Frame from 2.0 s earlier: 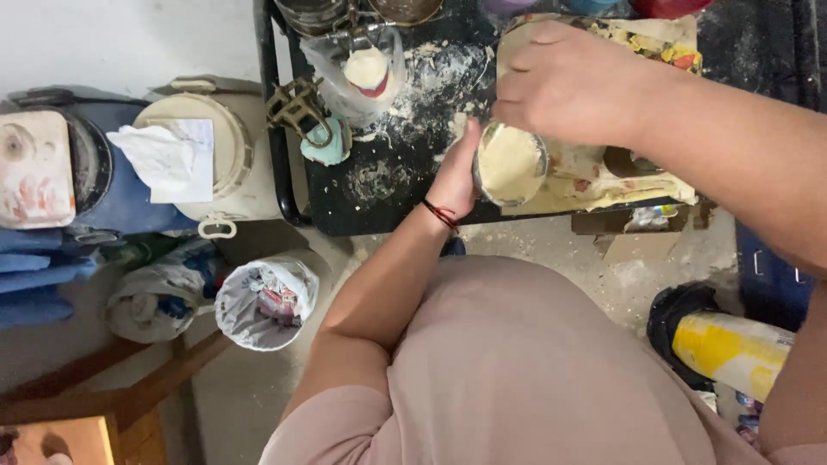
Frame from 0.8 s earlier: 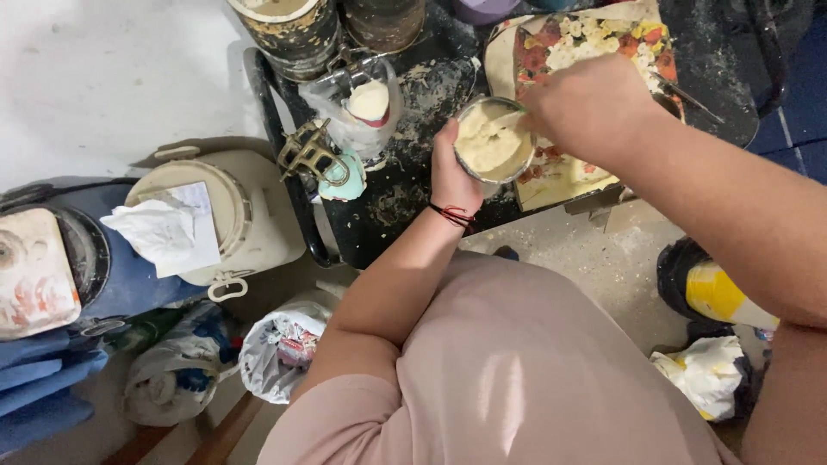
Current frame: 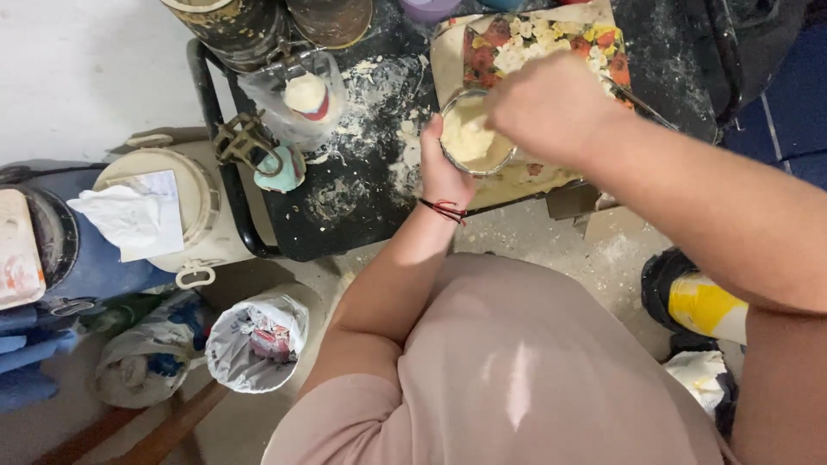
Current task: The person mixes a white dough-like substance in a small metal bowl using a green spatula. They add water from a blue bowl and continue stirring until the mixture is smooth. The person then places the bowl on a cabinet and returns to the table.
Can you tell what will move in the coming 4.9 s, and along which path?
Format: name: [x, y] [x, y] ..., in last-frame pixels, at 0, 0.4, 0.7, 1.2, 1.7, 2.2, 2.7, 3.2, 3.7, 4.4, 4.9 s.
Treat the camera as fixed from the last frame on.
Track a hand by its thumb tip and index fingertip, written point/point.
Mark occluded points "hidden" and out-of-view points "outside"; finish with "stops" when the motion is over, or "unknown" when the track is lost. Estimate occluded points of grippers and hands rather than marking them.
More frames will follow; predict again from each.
small metal bowl: [477, 132] [482, 136] [477, 136] [487, 133] [479, 126] [492, 128] [491, 134] [497, 137] [481, 136] [511, 144] [495, 132]
green spatula: [483, 123] [487, 124] [490, 147] [501, 114] [506, 129] [507, 117] [545, 132] [543, 151] [583, 138] [504, 110] [505, 130]
left hand: [437, 117]/[465, 102] [442, 121]/[469, 110] [441, 121]/[467, 107] [447, 118]/[476, 105] [440, 110]/[475, 97] [451, 109]/[478, 102] [446, 105]/[478, 102] [454, 112]/[482, 108] [436, 114]/[471, 108] [470, 116]/[506, 112] [462, 117]/[474, 101]
right hand: [517, 135]/[522, 131] [517, 142]/[524, 132] [525, 141]/[541, 146] [505, 129]/[547, 121] [543, 151]/[553, 140] [505, 127]/[552, 125] [586, 138]/[564, 126] [558, 158]/[559, 154] [605, 146]/[600, 143] [566, 87]/[543, 88] [541, 143]/[559, 151]

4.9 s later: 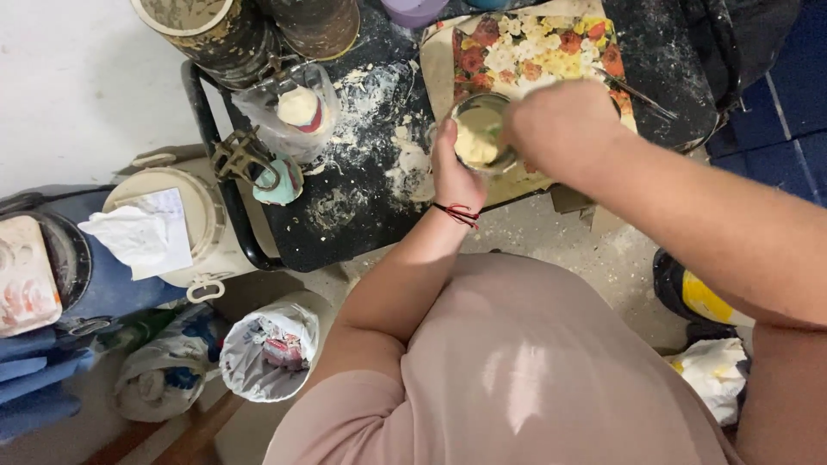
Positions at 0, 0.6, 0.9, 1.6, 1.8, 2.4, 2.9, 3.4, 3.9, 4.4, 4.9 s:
small metal bowl: [486, 132] [477, 127] [481, 128] [493, 128] [503, 131] [501, 130] [505, 129] [511, 133] [531, 147] [504, 126] [512, 126]
green spatula: [495, 129] hidden hidden [519, 110] [517, 106] hidden hidden hidden [533, 114] [544, 135] hidden
left hand: [452, 119]/[463, 102] [441, 113]/[452, 96] [447, 114]/[455, 100] [454, 113]/[474, 102] [465, 115]/[490, 107] [464, 109]/[483, 100] [469, 109]/[485, 100] [471, 112]/[495, 102] [512, 133]/[518, 108] [473, 108]/[476, 99] [477, 107]/[490, 95]
right hand: [532, 141]/[550, 147] [543, 136]/[545, 149] [545, 133]/[548, 149] [594, 134]/[565, 115] [563, 124]/[569, 117] [556, 116]/[565, 128] [572, 126]/[580, 140] [549, 140]/[588, 129] [590, 93]/[573, 99] [594, 156]/[601, 163] [573, 126]/[576, 144]

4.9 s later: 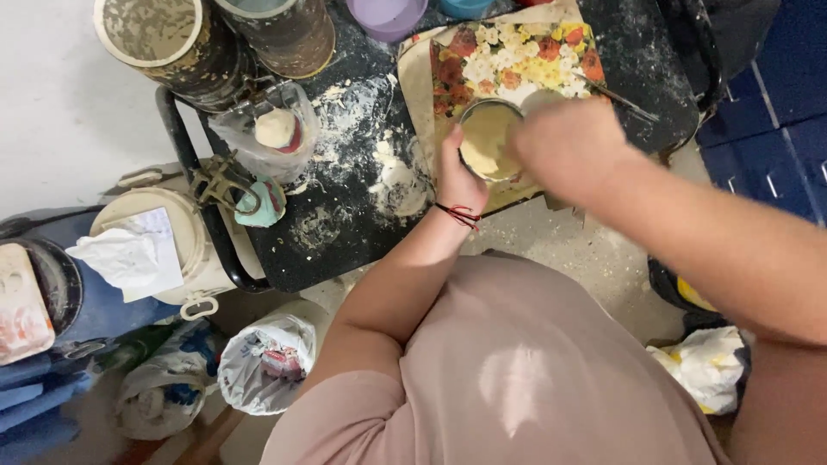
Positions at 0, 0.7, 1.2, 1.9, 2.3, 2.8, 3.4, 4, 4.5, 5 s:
small metal bowl: [494, 139] [490, 139] [498, 141] [493, 140] [490, 142] [526, 168] [510, 150] [505, 141] [517, 139] [557, 136]
green spatula: hidden hidden hidden [592, 146] [576, 172] [513, 131] [543, 134] [526, 160] [544, 146] [601, 130]
left hand: [457, 122]/[470, 108] [454, 124]/[466, 107] [461, 121]/[474, 108] [454, 124]/[480, 115] [451, 126]/[472, 117] [494, 137]/[524, 136] [484, 131]/[488, 123] [464, 127]/[480, 111] [479, 123]/[489, 108] [499, 130]/[539, 107]
right hand: [553, 141]/[556, 159] [568, 145]/[571, 162] [566, 141]/[575, 151] [618, 162]/[615, 137] [589, 170]/[591, 186] [553, 122]/[533, 119] [596, 151]/[599, 152] [573, 148]/[576, 161] [596, 153]/[611, 164] [624, 138]/[614, 123]

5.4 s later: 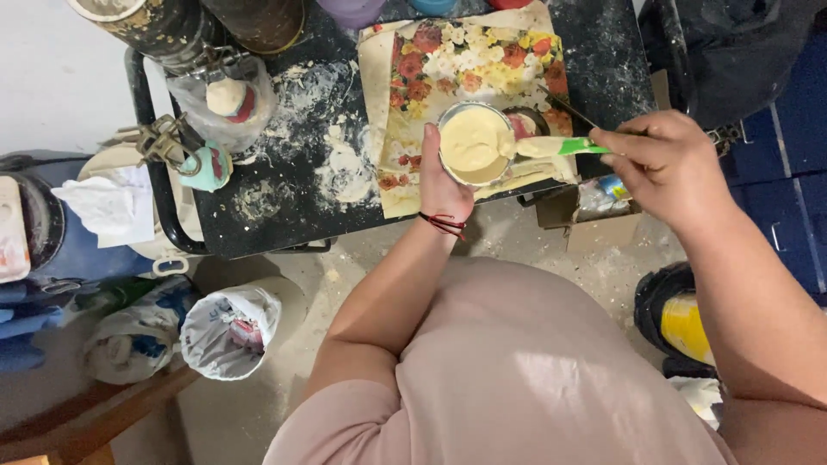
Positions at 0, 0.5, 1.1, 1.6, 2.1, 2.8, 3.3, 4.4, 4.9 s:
small metal bowl: [474, 143] [460, 128] [462, 126] [450, 121] [466, 105] [437, 113] [467, 114] [447, 110] [470, 111]
green spatula: [575, 146] [556, 149] [495, 107] [471, 107] [483, 134] [549, 118] [554, 103] [553, 115] [554, 105]
left hand: [428, 127]/[459, 116] [413, 111]/[447, 103] [432, 110]/[439, 90] [423, 108]/[426, 84] [418, 96]/[430, 79] [384, 110]/[412, 100] [421, 103]/[434, 87] [402, 109]/[425, 101] [424, 99]/[438, 90]
right hand: [607, 154]/[597, 136] [576, 147]/[575, 167] [536, 125]/[542, 128] [500, 112]/[511, 110] [499, 135]/[502, 147] [563, 121]/[568, 113] [566, 102]/[562, 96] [558, 123]/[567, 122] [562, 109]/[562, 93]

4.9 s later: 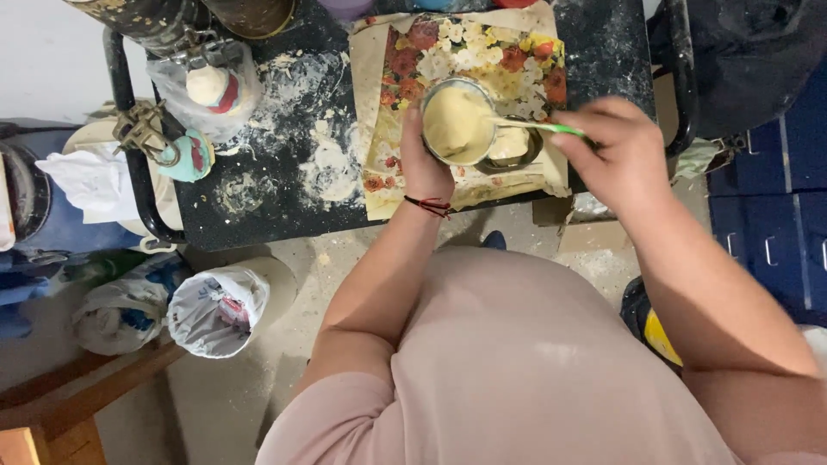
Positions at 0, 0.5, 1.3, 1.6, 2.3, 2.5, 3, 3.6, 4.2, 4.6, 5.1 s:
small metal bowl: [459, 121] [463, 121] [441, 114] [463, 122] [469, 120] [475, 113] [435, 107] [485, 114] [460, 117] [504, 144] [506, 127]
green spatula: [543, 127] [488, 152] [547, 142] [541, 132] [492, 152] [496, 153] [541, 137] [505, 120] [533, 135] [489, 120] [505, 89]
left hand: [410, 107]/[428, 96] [421, 109]/[425, 95] [391, 110]/[416, 101] [413, 105]/[432, 89] [440, 108]/[438, 88] [438, 106]/[438, 86] [387, 108]/[411, 96] [443, 88]/[458, 76] [419, 99]/[434, 87] [477, 99]/[502, 101] [469, 108]/[479, 89]
right hand: [550, 132]/[551, 115] [498, 160]/[514, 159] [553, 146]/[558, 133] [541, 141]/[545, 122] [505, 160]/[502, 151] [510, 158]/[522, 185] [556, 137]/[555, 128] [527, 125]/[518, 110] [552, 135]/[549, 135] [514, 85]/[497, 90] [553, 58]/[510, 65]

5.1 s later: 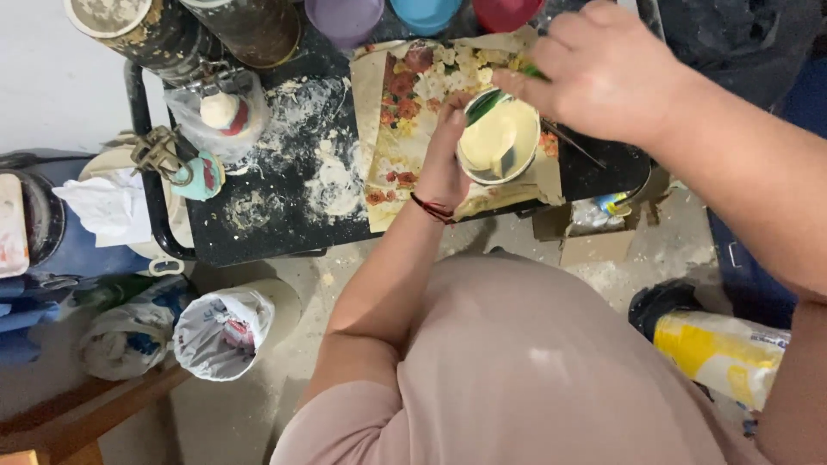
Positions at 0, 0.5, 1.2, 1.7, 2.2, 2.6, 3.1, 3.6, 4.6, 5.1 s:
small metal bowl: [498, 136] [485, 124] [467, 126] [466, 119] [436, 122] [453, 121] [481, 127] [479, 122] [429, 118] [456, 123]
green spatula: [494, 99] [495, 102] [493, 142] [503, 140] [532, 138] [535, 128] [491, 126] [500, 114] [530, 146] [538, 129]
left hand: [461, 119]/[471, 102] [458, 117]/[458, 87] [443, 112]/[436, 91] [426, 116]/[437, 91] [391, 122]/[406, 106] [416, 110]/[429, 90] [452, 114]/[451, 99] [457, 113]/[450, 94] [384, 118]/[394, 102] [425, 111]/[424, 104]
right hand: [536, 70]/[497, 77] [530, 107]/[512, 93] [503, 151]/[502, 144] [517, 150]/[517, 166] [547, 144]/[544, 132] [547, 137]/[543, 114] [509, 127]/[510, 118] [529, 105]/[519, 113] [543, 151]/[536, 135] [556, 140]/[549, 117]

